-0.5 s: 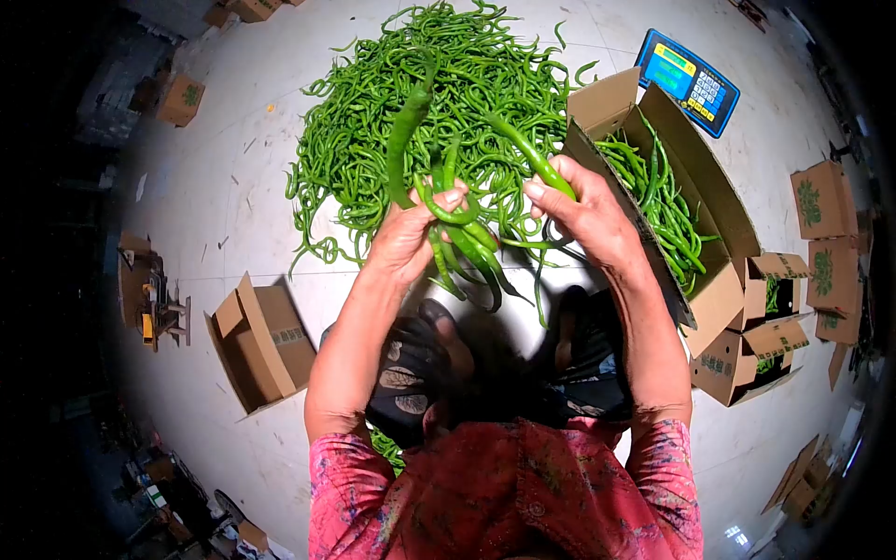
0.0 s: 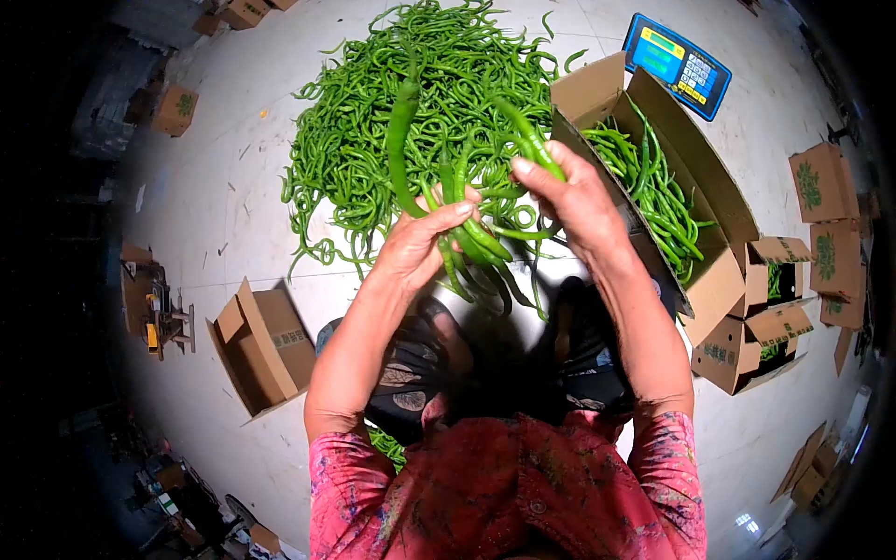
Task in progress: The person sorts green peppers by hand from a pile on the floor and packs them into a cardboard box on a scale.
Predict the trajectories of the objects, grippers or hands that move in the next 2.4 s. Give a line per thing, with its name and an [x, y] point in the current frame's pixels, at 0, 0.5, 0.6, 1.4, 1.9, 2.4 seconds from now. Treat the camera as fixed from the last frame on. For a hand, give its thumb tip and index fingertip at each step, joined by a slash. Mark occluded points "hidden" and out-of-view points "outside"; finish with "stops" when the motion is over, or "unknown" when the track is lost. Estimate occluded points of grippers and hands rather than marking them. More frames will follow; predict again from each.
bunch of green peppers: [441, 213] [427, 212] [432, 215] [372, 212] [395, 215] [419, 208]
small bunch of green peppers: [538, 148] [582, 143] [557, 138] [584, 141] [632, 131] [653, 135]
left hand: [466, 208]/[472, 191] [432, 192]/[446, 180] [441, 195]/[452, 183] [358, 179]/[379, 160] [391, 179]/[410, 168] [427, 175]/[440, 165]
right hand: [518, 161]/[513, 155] [567, 133]/[562, 137] [536, 152]/[540, 149] [604, 131]/[576, 122] [657, 128]/[628, 99] [664, 163]/[675, 135]

